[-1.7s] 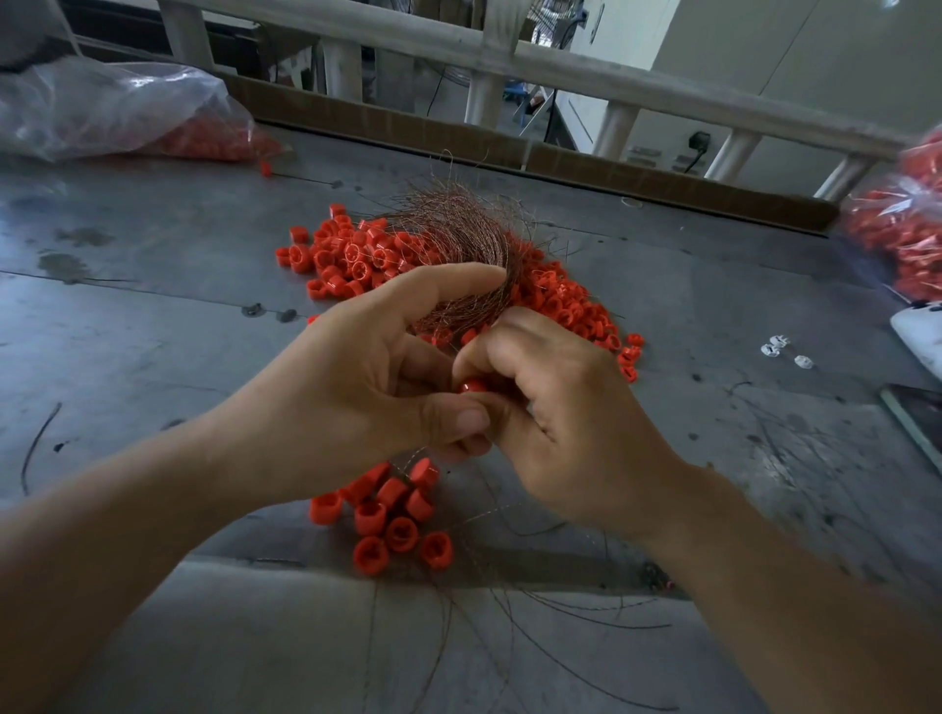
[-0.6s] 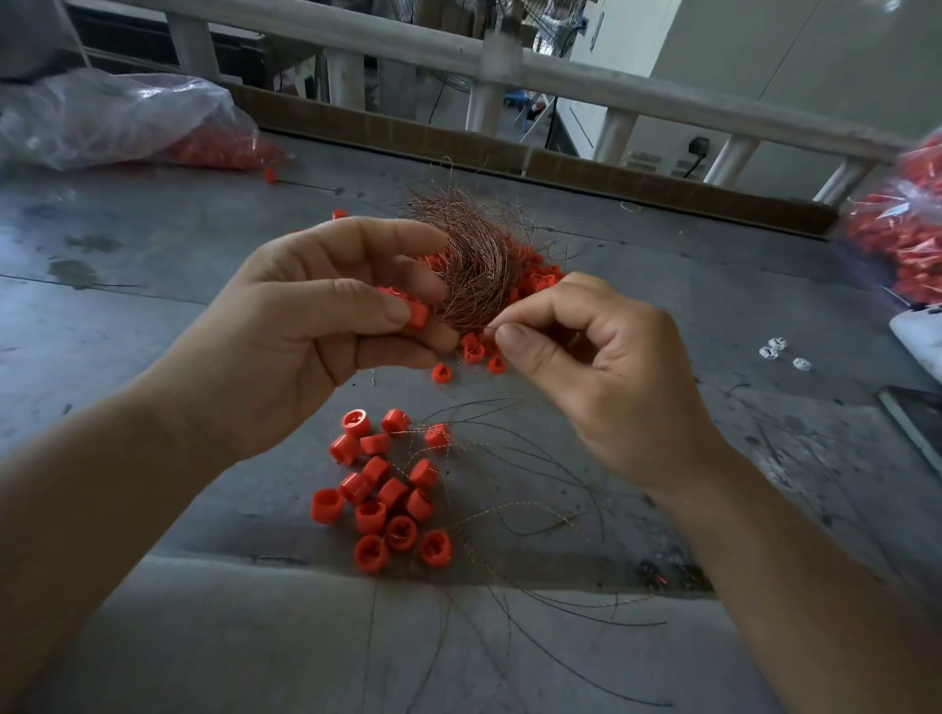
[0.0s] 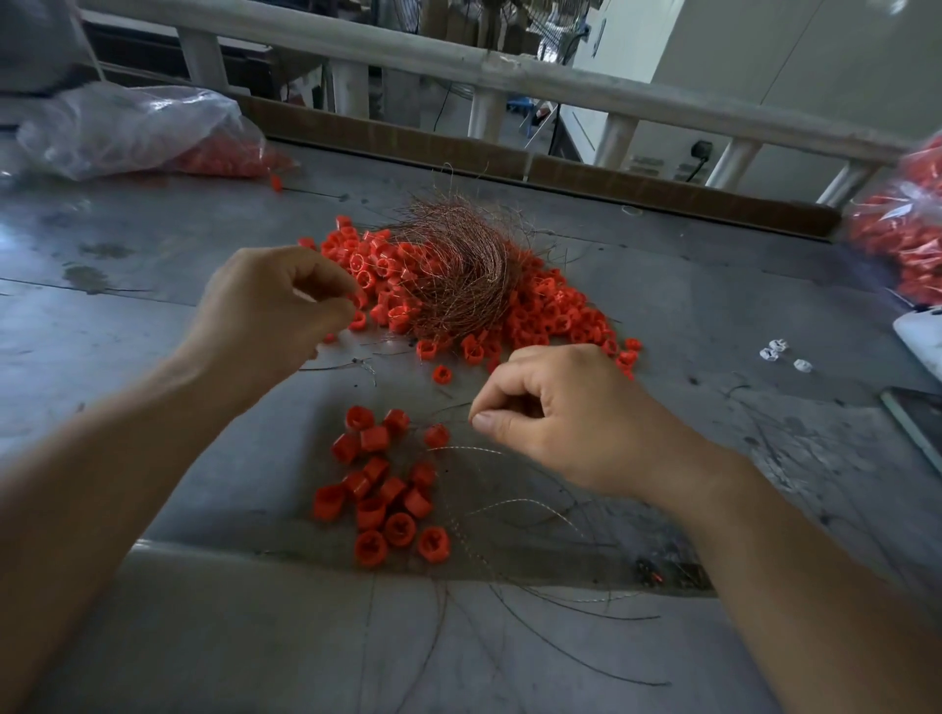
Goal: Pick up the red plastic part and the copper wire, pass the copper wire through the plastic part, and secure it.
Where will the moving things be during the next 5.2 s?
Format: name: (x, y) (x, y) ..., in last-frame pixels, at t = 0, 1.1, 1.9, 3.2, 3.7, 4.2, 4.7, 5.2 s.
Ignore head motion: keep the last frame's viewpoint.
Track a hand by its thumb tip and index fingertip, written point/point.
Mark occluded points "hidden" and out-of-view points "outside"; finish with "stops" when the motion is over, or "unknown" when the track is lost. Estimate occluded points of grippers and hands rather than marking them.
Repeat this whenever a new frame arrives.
red plastic cap: hidden (438, 330) (447, 345) (456, 325) (467, 326) (469, 331) (466, 330) (462, 326)
thin copper wire: hidden hidden (510, 320) (503, 307) (492, 324) (491, 331) stops
left hand: (349, 303)/(362, 293) (449, 341)/(467, 325) (456, 365)/(476, 335) (466, 363)/(495, 311) (456, 376)/(504, 306) (450, 362)/(502, 305) (451, 361)/(493, 294) (457, 354)/(493, 298)
right hand: (461, 416)/(460, 426) (505, 349)/(512, 360) (508, 325)/(498, 295) (515, 306)/(507, 308) (492, 332)/(484, 329) (486, 337)/(480, 333) (483, 334)/(475, 329) (484, 336)/(481, 322)

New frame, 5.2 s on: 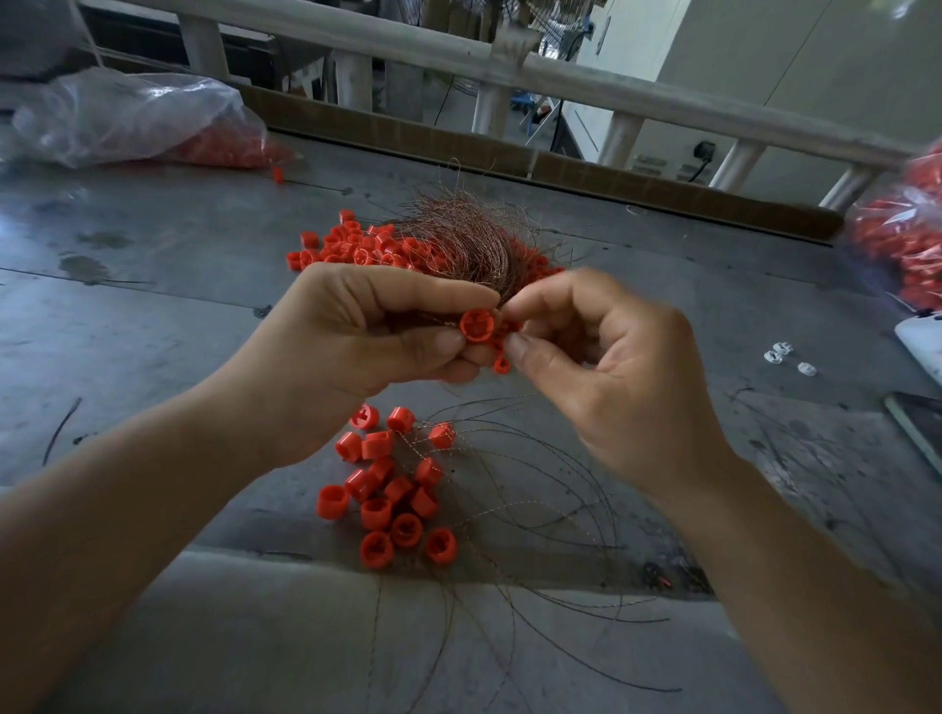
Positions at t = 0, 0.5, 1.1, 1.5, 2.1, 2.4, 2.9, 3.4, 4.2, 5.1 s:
red plastic cap: (477, 325) (491, 347) (476, 335) (478, 338) (480, 353) (477, 348) (474, 346) (478, 359) (482, 371) (486, 377)
thin copper wire: (502, 331) (514, 367) (512, 405) (513, 403) (516, 422) (515, 421) (508, 427) (503, 439) (493, 456) (499, 471)
small red plastic insert: hidden hidden (575, 371) (565, 356) (543, 323) (512, 337) (488, 343) (485, 359) (486, 372) (490, 378)
left hand: (471, 354)/(509, 298) (488, 365)/(519, 320) (469, 360)/(505, 321) (459, 369)/(507, 326) (470, 380)/(517, 339) (472, 371)/(513, 323) (470, 370)/(509, 332) (472, 379)/(510, 348) (478, 391)/(516, 356) (483, 412)/(515, 370)
right hand: (496, 336)/(495, 322) (474, 382)/(529, 339) (584, 329)/(582, 335) (562, 364)/(564, 356) (524, 334)/(542, 305) (498, 368)/(493, 327) (475, 374)/(477, 329) (465, 383)/(473, 342) (458, 396)/(473, 363) (471, 405)/(469, 343)

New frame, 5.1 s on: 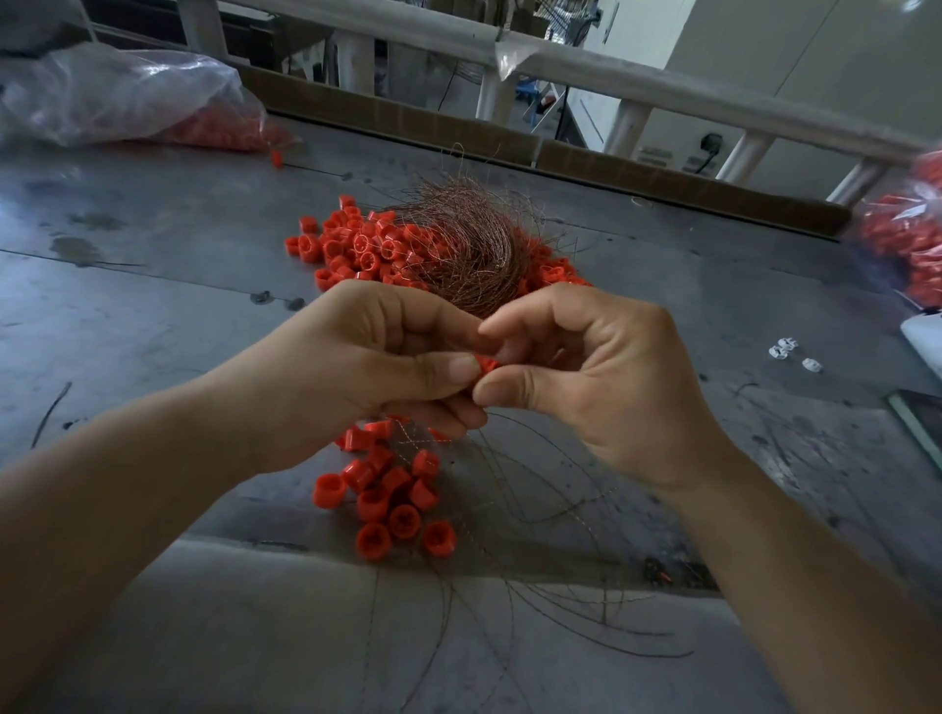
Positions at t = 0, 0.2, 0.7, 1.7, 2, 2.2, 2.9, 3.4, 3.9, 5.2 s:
red plastic cap: (486, 364) (487, 378) (484, 374) (402, 365) (375, 362) (394, 436) stops
thin copper wire: (497, 459) (497, 472) (519, 480) (496, 336) (478, 365) (517, 472) hidden hidden hidden hidden
red plastic cap: hidden hidden hidden hidden hidden hidden hidden (428, 297) (409, 308) (457, 314)
left hand: (483, 398)/(516, 356) (501, 395)/(514, 327) (497, 402)/(525, 278) (433, 341)/(462, 287) (406, 362)/(437, 315) (406, 340)/(415, 329) (340, 311)/(336, 275) (440, 319)/(442, 304) (458, 341)/(462, 330) (471, 347)/(480, 312)
right hand: (470, 391)/(469, 327) (456, 394)/(443, 352) (457, 390)/(459, 386) (485, 335)/(486, 355) (468, 366)/(469, 381) (458, 390)/(460, 401) (487, 355)/(514, 389) (528, 329)/(536, 347) (503, 327)/(508, 284) (528, 298)/(510, 295)

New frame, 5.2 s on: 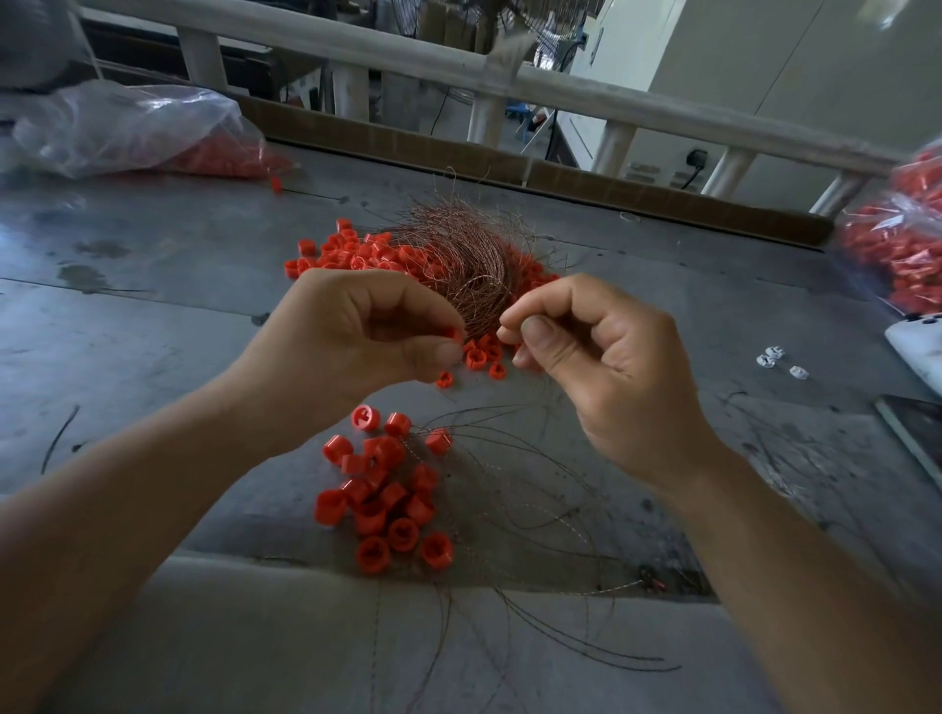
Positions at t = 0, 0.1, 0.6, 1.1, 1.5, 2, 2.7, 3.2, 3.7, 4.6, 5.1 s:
red plastic cap: (449, 334) (457, 343) (460, 369) (440, 341) (449, 341) (452, 333) (452, 336) (448, 327) (465, 317) stops
thin copper wire: (503, 325) (519, 309) (495, 378) (523, 319) (510, 322) (493, 328) (485, 329) (476, 341) (496, 328) stops
left hand: (463, 365)/(471, 331) (463, 374)/(473, 335) (464, 399)/(480, 361) (461, 378)/(476, 332) (457, 388)/(480, 332) (460, 378)/(481, 319) (478, 380)/(483, 328) (469, 374)/(472, 316) (443, 354)/(485, 294) (456, 365)/(482, 302) (437, 351)/(480, 306)
right hand: (517, 317)/(499, 315) (523, 309)/(513, 289) (501, 369)/(500, 368) (527, 322)/(524, 326) (522, 317)/(518, 331) (502, 320)/(513, 339) (499, 319)/(509, 344) (487, 335)/(498, 355) (507, 321)/(520, 343) (505, 321)/(517, 343) (496, 330)/(507, 348)

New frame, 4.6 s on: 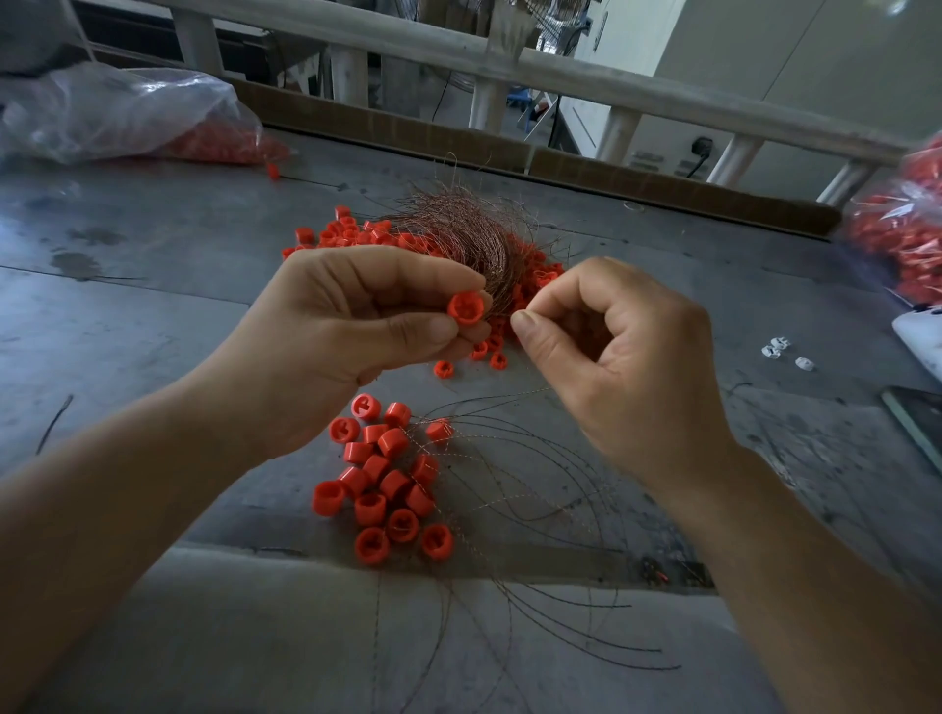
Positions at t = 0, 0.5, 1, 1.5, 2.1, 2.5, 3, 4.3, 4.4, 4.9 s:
red plastic cap: (467, 306) (468, 300) (476, 319) (467, 308) (472, 324) (471, 336) (473, 343) (481, 353) (483, 357) (483, 379)
thin copper wire: (502, 314) (500, 318) (498, 362) (518, 394) (519, 393) (514, 405) (509, 414) (503, 439) (504, 442) (543, 451)
small red plastic insert: hidden hidden hidden hidden (556, 306) (494, 327) (481, 343) (484, 353) (487, 357) hidden
left hand: (464, 352)/(491, 288) (445, 338)/(489, 292) (478, 347)/(505, 310) (448, 337)/(488, 303) (456, 349)/(502, 310) (466, 358)/(497, 329) (467, 367)/(499, 337) (471, 380)/(506, 357) (492, 394)/(507, 366) (513, 442)/(524, 306)
right hand: (513, 309)/(526, 331) (504, 317)/(515, 336) (465, 362)/(482, 363) (561, 327)/(552, 323) (542, 320)/(550, 287) (481, 353)/(483, 312) (464, 367)/(465, 323) (465, 369)/(472, 335) (469, 383)/(477, 336) (457, 394)/(460, 378)

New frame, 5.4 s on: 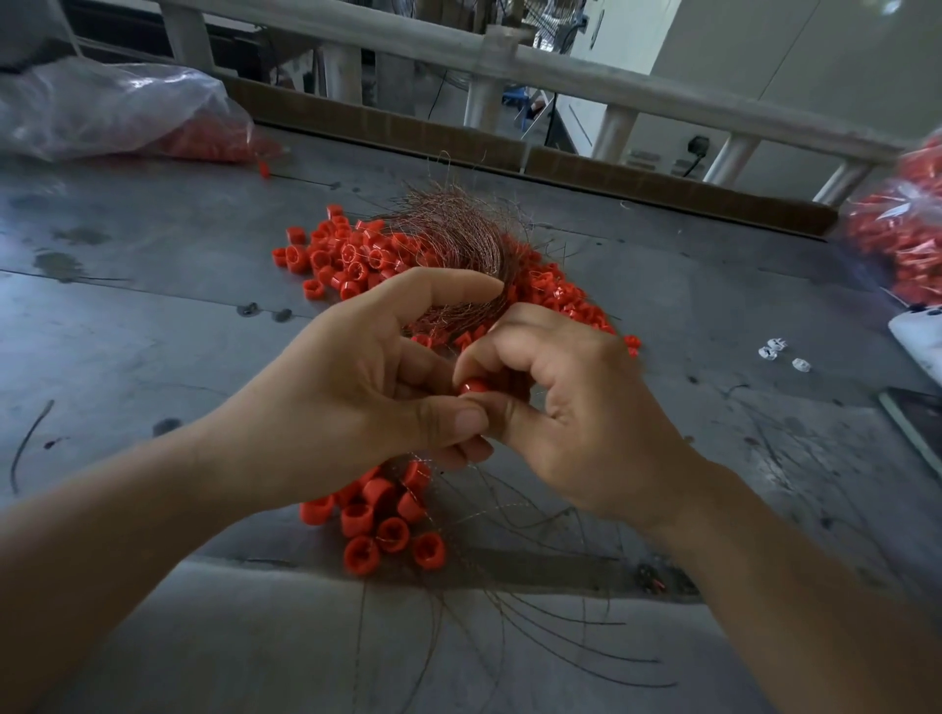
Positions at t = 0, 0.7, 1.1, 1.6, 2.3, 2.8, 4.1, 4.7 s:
red plastic cap: (474, 387) (377, 307) (365, 416) (364, 415) (364, 415) (364, 415) hidden hidden
thin copper wire: (508, 486) (494, 350) (501, 390) hidden hidden hidden hidden hidden
thin copper wire: hidden hidden hidden hidden hidden hidden (503, 322) (604, 238)
left hand: (478, 432)/(517, 286) (409, 332)/(443, 248) (426, 438)/(446, 358) (393, 338)/(396, 334) (367, 325)/(376, 319) (397, 346)/(400, 341) (481, 359)/(494, 345) (417, 349)/(429, 350)
right hand: (449, 399)/(444, 390) (485, 352)/(483, 347) (491, 391)/(496, 399) (474, 411)/(493, 430) (530, 321)/(542, 356) (534, 319)/(542, 351) (517, 318)/(508, 317) (736, 177)/(753, 167)

